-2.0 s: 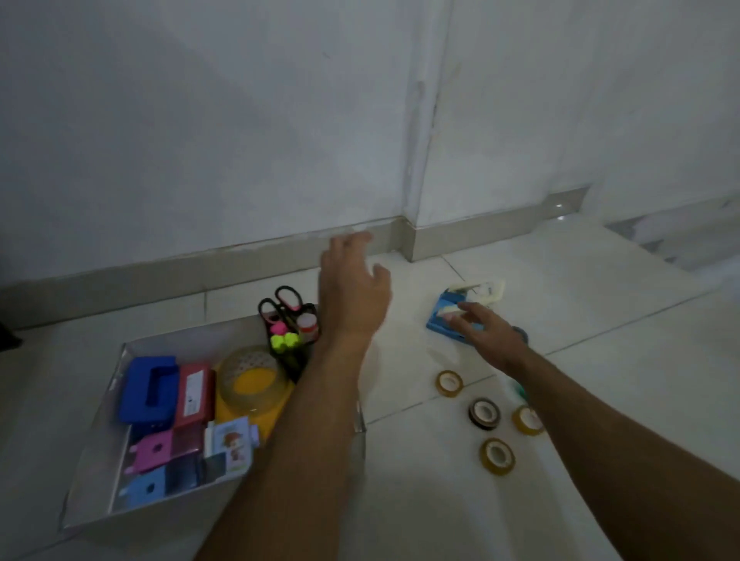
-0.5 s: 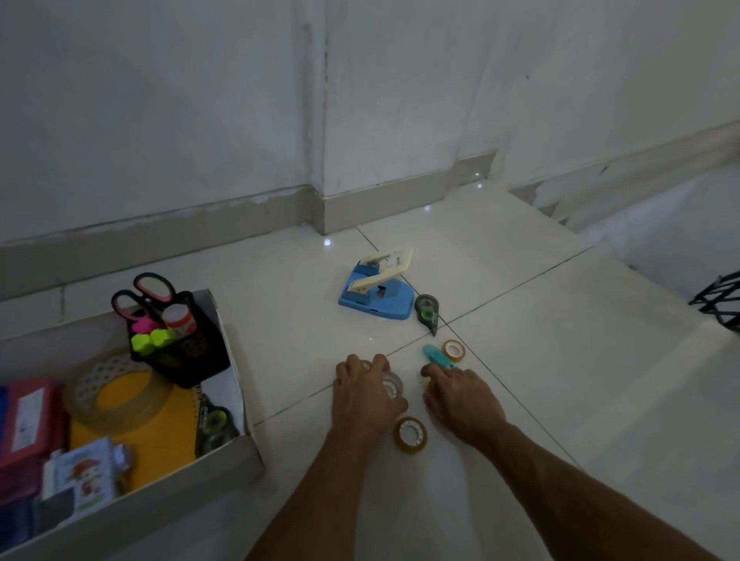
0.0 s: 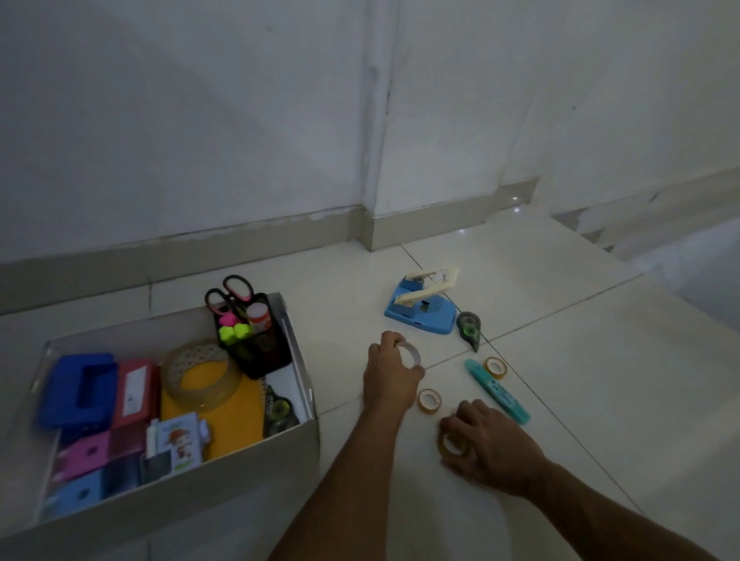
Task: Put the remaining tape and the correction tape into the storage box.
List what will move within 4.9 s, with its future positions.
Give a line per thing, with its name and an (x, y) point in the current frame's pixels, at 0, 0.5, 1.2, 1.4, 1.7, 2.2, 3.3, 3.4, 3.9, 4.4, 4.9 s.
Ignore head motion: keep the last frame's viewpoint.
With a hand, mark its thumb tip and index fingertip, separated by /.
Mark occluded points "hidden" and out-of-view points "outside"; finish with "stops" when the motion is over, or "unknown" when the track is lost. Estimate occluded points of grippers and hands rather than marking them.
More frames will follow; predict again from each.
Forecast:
dark tape roll with white core: (408, 355) (369, 339) (155, 286) (120, 337) (114, 348) (146, 346) (197, 359) (202, 361) (206, 365) (192, 371) (192, 371)
yellow tape roll: (452, 444) (445, 412) (319, 263) (194, 302) (176, 368) hidden (212, 369) stops
left hand: (423, 365)/(405, 339) (392, 349)/(370, 324) (189, 283)/(149, 266) (150, 342)/(120, 321) (138, 353)/(104, 332) (159, 351)/(141, 328) (175, 348)/(173, 337) (186, 348)/(183, 336) (192, 355)/(200, 338) (136, 282)/(139, 265) (436, 288)/(452, 284)
right hand: (436, 458)/(436, 421) (424, 418)/(435, 384) (296, 270)/(310, 238) (170, 319)/(172, 272) (140, 396)/(142, 342) (158, 383)/(155, 345) (220, 396)/(211, 350) (225, 392)/(218, 349) (237, 390)/(233, 353) (267, 335)/(266, 326) (449, 329)/(450, 328)

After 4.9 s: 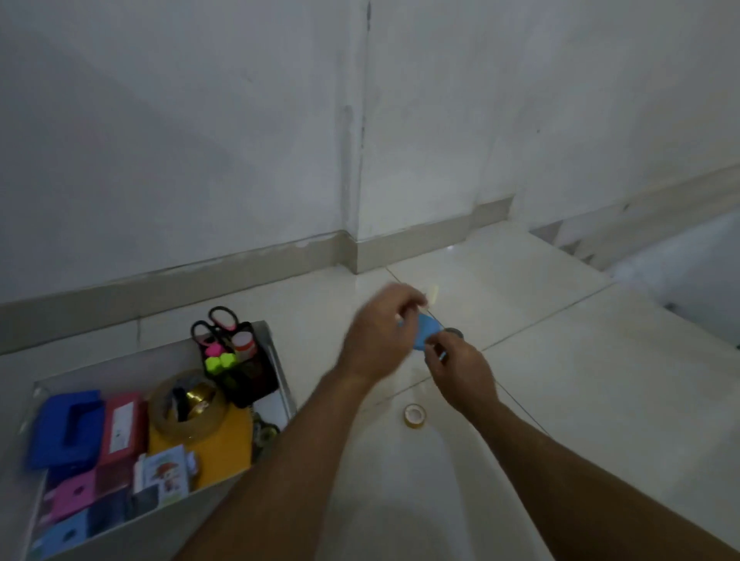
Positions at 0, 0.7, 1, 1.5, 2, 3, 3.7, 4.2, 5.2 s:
green and black correction tape: (453, 334) (452, 335) (451, 336) (444, 347) (371, 314) (259, 428) (258, 416) hidden hidden
teal highlighter: (464, 404) (474, 399) (470, 402) (480, 389) (414, 330) (280, 349) (345, 354) (322, 353) (207, 419)
left hand: (407, 308)/(422, 304) (447, 365)/(462, 333) (452, 352)/(460, 341) (447, 366)/(456, 351) (365, 328)/(377, 305) (249, 438)/(264, 401) (243, 403)/(253, 384) (269, 428)/(264, 408) (113, 418)/(129, 411)
right hand: (427, 346)/(428, 345) (469, 416)/(480, 400) (464, 419)/(474, 403) (475, 407)/(487, 397) (409, 354)/(425, 343) (280, 369)/(301, 349) (339, 373)/(358, 358) (319, 374)/(337, 356) (217, 431)/(228, 407)

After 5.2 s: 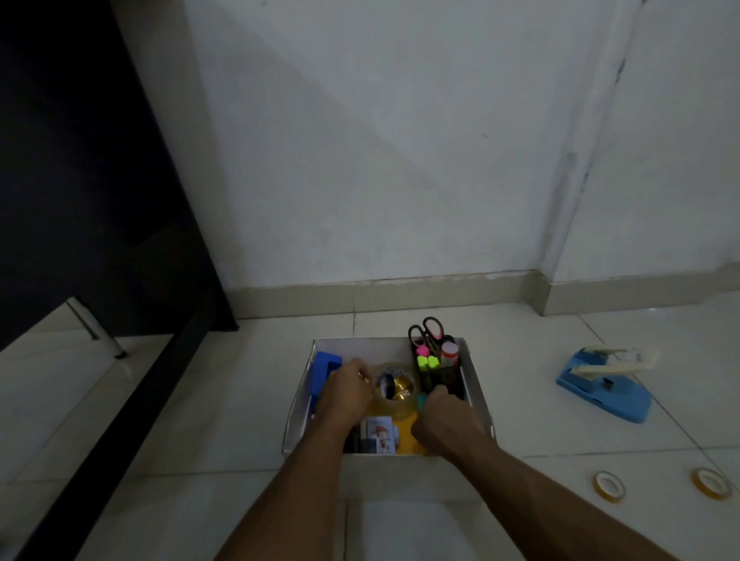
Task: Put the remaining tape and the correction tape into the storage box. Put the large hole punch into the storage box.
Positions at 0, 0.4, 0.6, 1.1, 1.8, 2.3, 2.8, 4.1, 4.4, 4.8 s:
small yellow tape roll: (711, 482) (711, 482) (711, 482) (711, 482) (711, 482) hidden hidden (329, 350) (293, 352) (285, 357)
teal highlighter: (421, 404) (420, 415) (419, 420) (418, 434) stops
large blue and cream hole punch: (606, 382) (606, 382) (606, 382) (606, 382) (605, 382) (604, 382) (604, 382) (406, 302) (382, 348) (351, 409)
left hand: (362, 379)/(371, 377) (366, 387)/(375, 386) (365, 383)/(374, 382) (450, 316)/(454, 299) (627, 469)/(614, 439) (712, 496)/(709, 475) (689, 481)/(689, 474) (332, 344)/(328, 356) (298, 349)/(294, 356) (289, 352)/(285, 361)
right hand: (426, 416)/(433, 401) (405, 430)/(416, 426) (416, 423)/(421, 423) (524, 360)/(538, 377) (656, 361)/(678, 380) (642, 355)/(645, 376) (638, 358)/(630, 369) (435, 261)/(427, 274) (409, 306)/(400, 324) (371, 366)/(361, 387)

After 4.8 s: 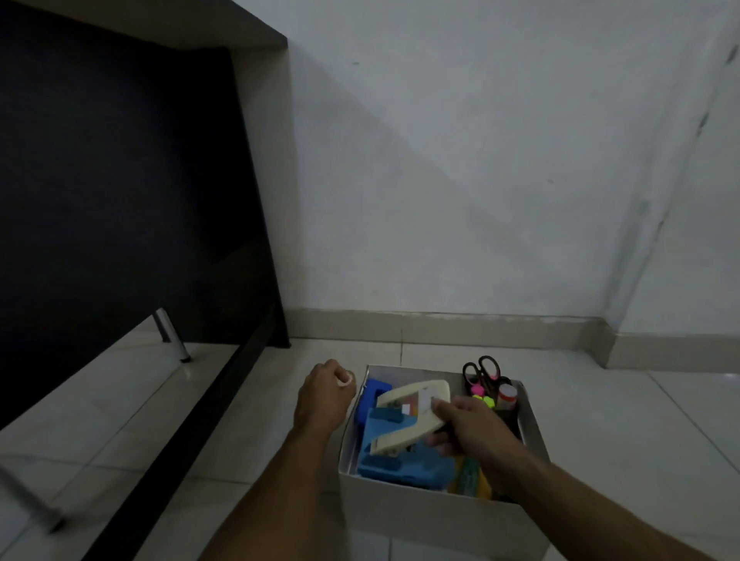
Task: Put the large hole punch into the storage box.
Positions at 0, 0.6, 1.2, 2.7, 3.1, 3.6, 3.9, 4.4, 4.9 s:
small yellow tape roll: (345, 378) (358, 375) (368, 380) (412, 370) (448, 398) (464, 406) (462, 397) stops
white cardboard storage box: (445, 460) (445, 460) (445, 460) (445, 460) (445, 460) (445, 460) (445, 460) (444, 457) (444, 427)
left hand: (348, 374)/(344, 382) (363, 378)/(357, 378) (371, 380)/(366, 381) (415, 380)/(412, 365) (440, 411)/(448, 397) (448, 411)/(456, 397) (426, 367)/(430, 361) (361, 412)/(370, 408) (364, 389)/(373, 390)
right hand: (433, 398)/(421, 418) (441, 411)/(430, 428) (451, 402)/(441, 417) (470, 404)/(464, 406) (542, 397)/(536, 404) (584, 418)/(578, 425) (546, 411)/(550, 399) (523, 441)/(527, 433) (528, 410)/(520, 417)

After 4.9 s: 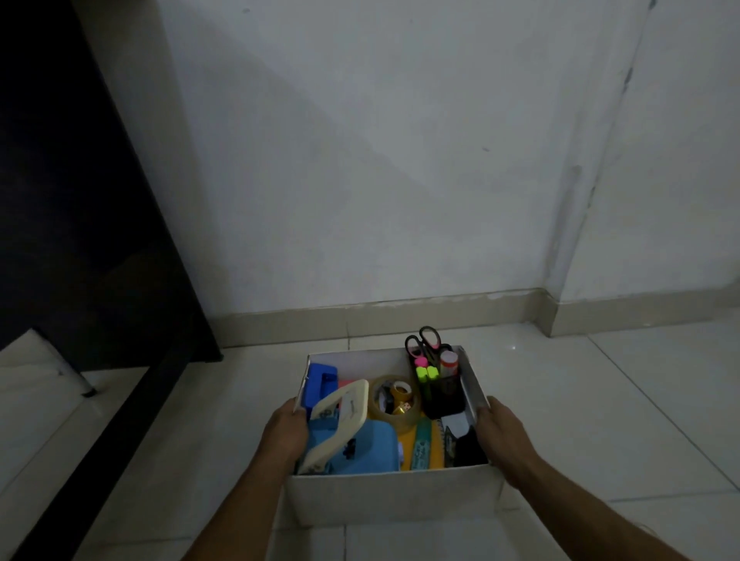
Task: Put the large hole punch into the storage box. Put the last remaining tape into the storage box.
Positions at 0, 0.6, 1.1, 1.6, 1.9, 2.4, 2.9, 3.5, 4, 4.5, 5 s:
white cardboard storage box: (393, 435) (378, 380) (375, 357) (376, 349) stops
left hand: (299, 406)/(312, 403) (304, 356)/(310, 360) (305, 339)/(305, 348) (308, 328)/(315, 334) (302, 334)/(304, 339) (246, 327)/(245, 323) (267, 268)/(254, 255) (481, 211)/(463, 192) (576, 260)/(558, 240) (657, 531)/(637, 479) (662, 543)/(652, 509)
right hand: (480, 402)/(472, 409) (454, 351)/(450, 356) (446, 333)/(443, 335) (438, 315)/(436, 330) (443, 324)/(442, 340) (412, 308)/(420, 317) (391, 261)/(410, 253) (658, 203)/(683, 198) outside outside (674, 552)/(670, 513)

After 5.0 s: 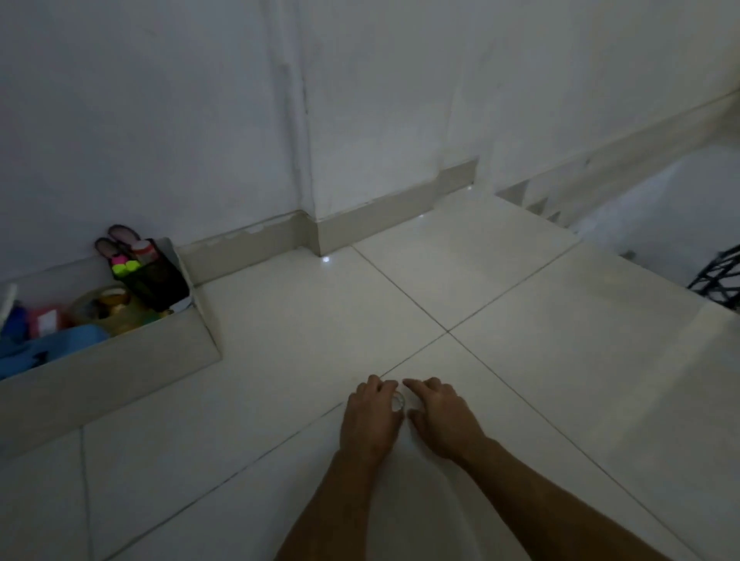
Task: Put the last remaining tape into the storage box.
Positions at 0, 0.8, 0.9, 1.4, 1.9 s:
small yellow tape roll: (397, 401) (53, 284) (19, 273) (48, 309) (49, 312)
left hand: (401, 400)/(395, 376) (100, 288)/(59, 238) (72, 280)/(16, 224) outside outside
right hand: (407, 403)/(405, 373) (98, 278)/(97, 274) (70, 262)/(74, 258) (86, 296)/(92, 297) (75, 300)/(82, 299)

